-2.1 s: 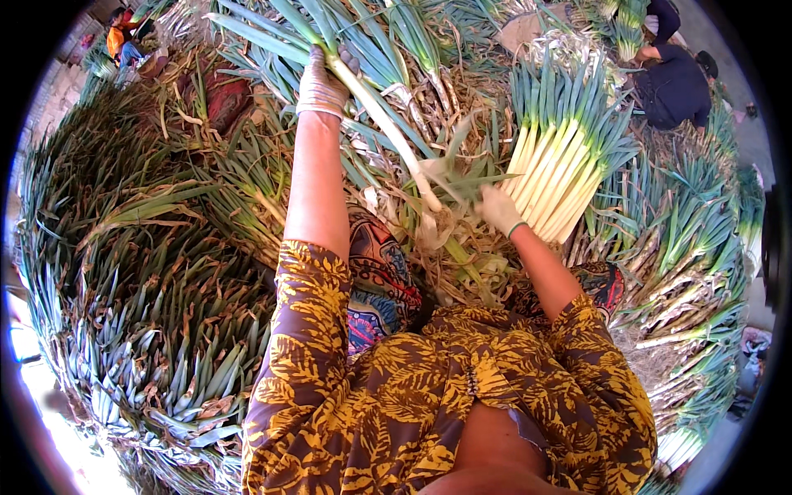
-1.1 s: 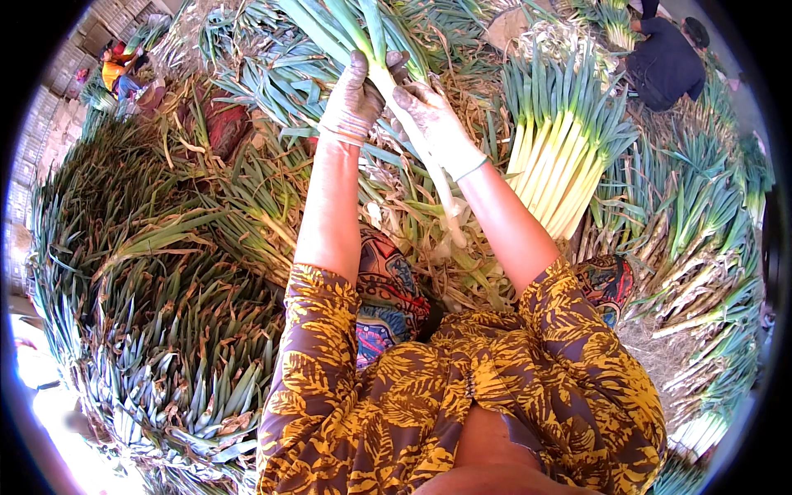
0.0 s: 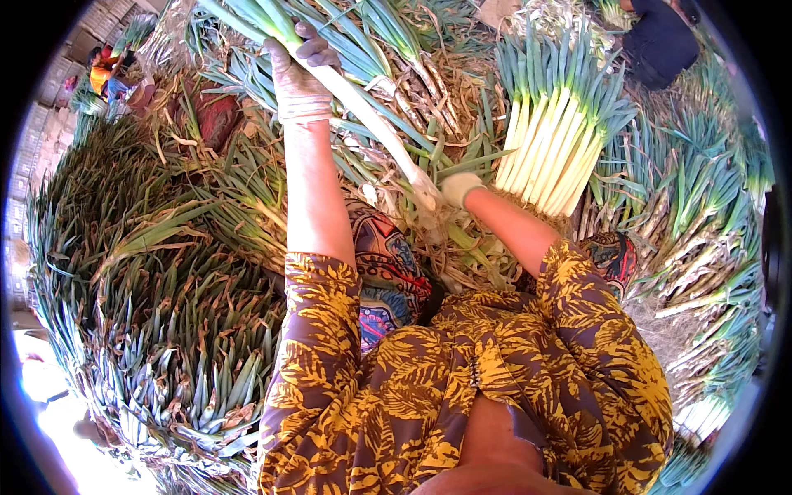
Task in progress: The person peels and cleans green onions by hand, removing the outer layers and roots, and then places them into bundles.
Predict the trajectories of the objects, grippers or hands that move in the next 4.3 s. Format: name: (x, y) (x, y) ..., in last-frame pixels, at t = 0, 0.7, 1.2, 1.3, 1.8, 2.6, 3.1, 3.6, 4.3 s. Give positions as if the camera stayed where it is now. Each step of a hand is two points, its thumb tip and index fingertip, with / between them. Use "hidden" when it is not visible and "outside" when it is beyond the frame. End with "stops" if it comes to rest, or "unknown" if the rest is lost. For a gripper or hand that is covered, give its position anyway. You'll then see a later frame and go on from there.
long green onion: (337, 84) (344, 140) (339, 106) (342, 96) (359, 67) (370, 83) (348, 107) (461, 99) (574, 140)
left hand: (256, 46)/(294, 28) (262, 89)/(288, 76) (268, 56)/(297, 45) (275, 50)/(299, 44) (307, 32)/(337, 26) (308, 27)/(357, 22) (257, 43)/(305, 31) (370, 15)/(422, 22) (450, 85)/(453, 81)
right hand: (449, 187)/(452, 185) (481, 256)/(476, 237) (467, 234)/(470, 212) (445, 193)/(452, 167) (426, 133)/(423, 122) (408, 130)/(404, 128) (489, 260)/(490, 257) (462, 213)/(448, 194) (537, 188)/(553, 175)

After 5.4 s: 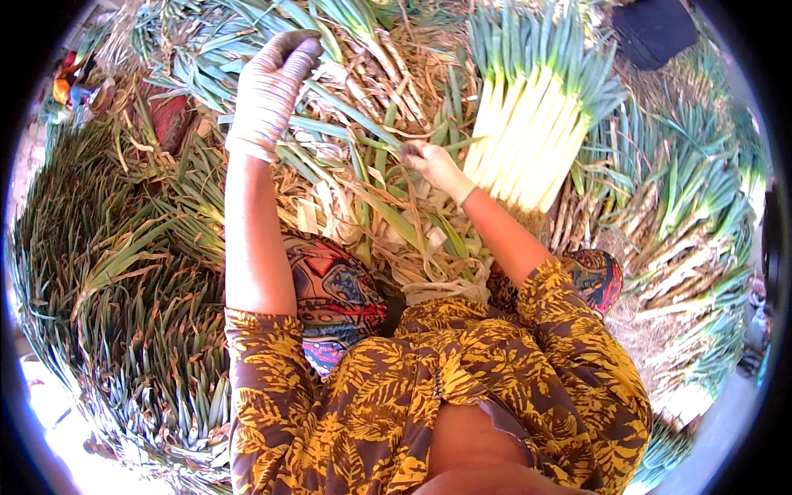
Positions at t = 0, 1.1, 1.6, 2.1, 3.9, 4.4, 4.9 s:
long green onion: (375, 49) (363, 81) (349, 8) (350, 77) (290, 114) (281, 103) (546, 77)
left hand: (312, 45)/(318, 36) (355, 67)/(363, 75) (413, 122)/(408, 129) (328, 17)/(350, 11) (251, 38)/(270, 41) (207, 55)/(241, 39) (457, 57)/(454, 36)
right hand: (408, 158)/(403, 149) (421, 219)/(414, 202) (440, 176)/(436, 143) (384, 101)/(393, 69) (384, 184)/(376, 168) (429, 263)/(421, 241) (460, 189)/(479, 153)

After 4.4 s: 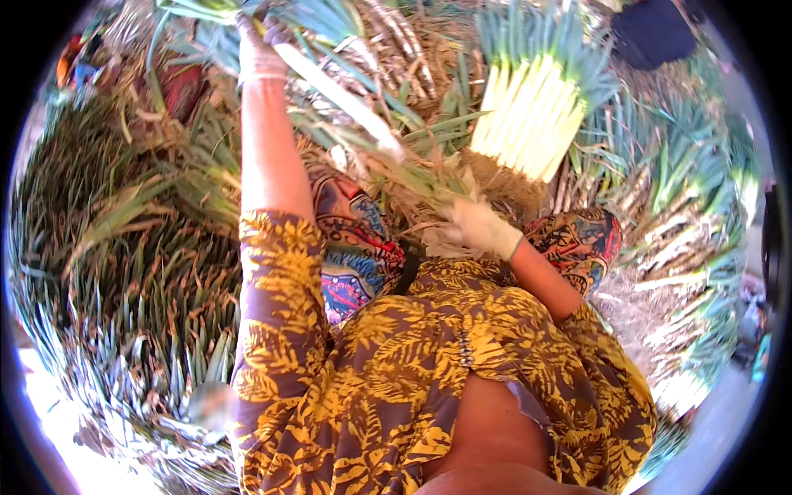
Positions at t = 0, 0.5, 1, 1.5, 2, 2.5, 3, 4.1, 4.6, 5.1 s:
long green onion: (303, 68) (569, 33) (564, 109) (556, 110) hidden hidden hidden hidden hidden hidden
slender green onion: hidden hidden hidden hidden hidden (390, 19) (399, 35) (366, 25) outside (369, 32)
left hand: (233, 21)/(267, 8) (475, 29)/(470, 14) (450, 64)/(450, 58) (439, 57)/(439, 51) (380, 10)/(384, 1) (368, 39)/(363, 23) (377, 33)/(370, 26) (364, 9)/(371, 7) (399, 55)/(394, 48) (375, 18)/(374, 15)
right hand: (441, 224)/(433, 204) (476, 145)/(491, 117) (508, 149)/(517, 152) (474, 190)/(481, 195) (431, 157)/(433, 152) (426, 95)/(433, 91) (439, 102)/(429, 112) (435, 139)/(428, 158) (438, 106)/(423, 123) (388, 62)/(388, 43)

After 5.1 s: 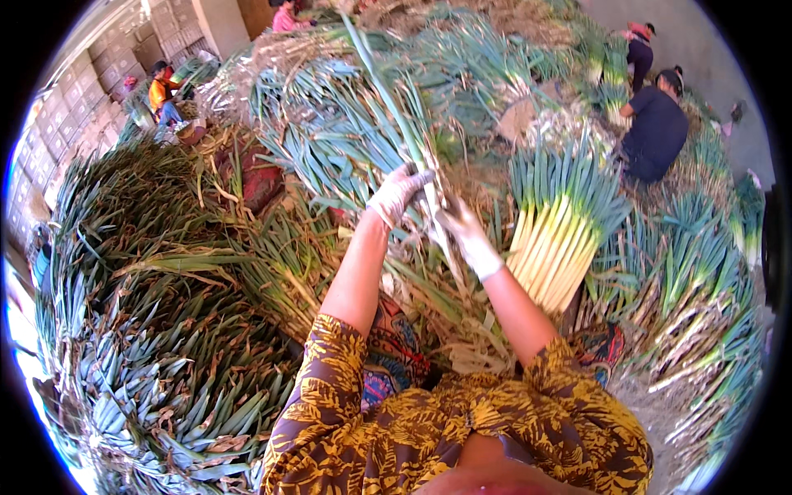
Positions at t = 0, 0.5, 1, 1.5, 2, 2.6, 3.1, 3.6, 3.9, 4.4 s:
slender green onion: (427, 183) (435, 179) (423, 181) (383, 189) (377, 193) (380, 202) (363, 149) (372, 144) (363, 149) (289, 254)
thick green onion: hidden hidden hidden hidden hidden (438, 171) (438, 171) (432, 172) (435, 170) (465, 233)
left hand: (432, 173)/(432, 169) (435, 161)/(431, 157) (420, 155)/(416, 153) (337, 137)/(357, 137) (329, 149)/(353, 146) (342, 153)/(360, 155) (340, 144)/(341, 138) (362, 151)/(366, 149) (344, 149)/(349, 147) (292, 237)/(293, 241)
right hand: (439, 210)/(440, 193) (441, 184)/(444, 182) (436, 199)/(441, 200) (483, 307)/(484, 302) (426, 249)/(407, 248) (442, 296)/(436, 283) (448, 257)/(448, 250) (442, 242)/(453, 235) (450, 241)/(446, 246) (530, 311)/(524, 306)

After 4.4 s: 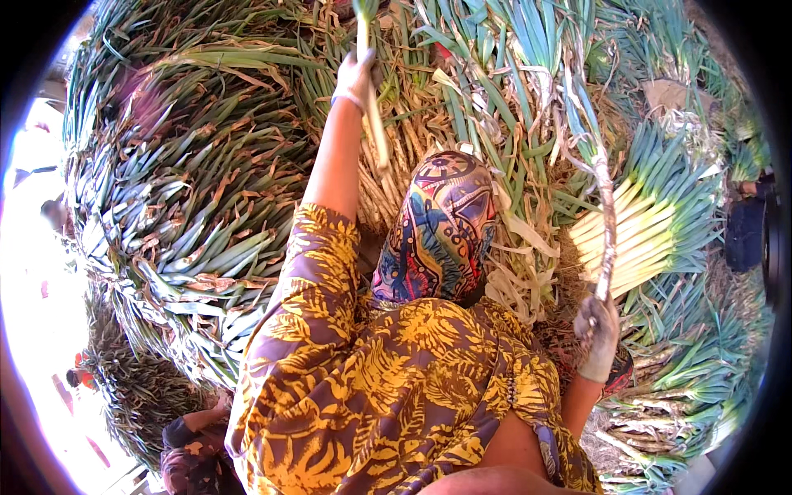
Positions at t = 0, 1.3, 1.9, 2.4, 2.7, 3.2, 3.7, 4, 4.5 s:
slender green onion: (366, 68) (368, 118) stops
thick green onion: (603, 173) (607, 89) (634, 82) (578, 88) (557, 81) (563, 78) (510, 58) (525, 62) (509, 72)
left hand: (375, 50)/(374, 55) (594, 63)/(593, 69) (567, 107)/(558, 98) (590, 44)/(601, 58) (567, 26)/(584, 40) (575, 28)/(588, 37) outside/(526, 8) outside/(527, 9) outside
right hand: (597, 298)/(593, 284) (575, 218)/(596, 201) (599, 205)/(621, 190) (588, 108)/(611, 91) (560, 136)/(560, 134) (595, 81)/(593, 80) (549, 141)/(534, 131) (558, 155)/(541, 144) (539, 223)/(536, 217)

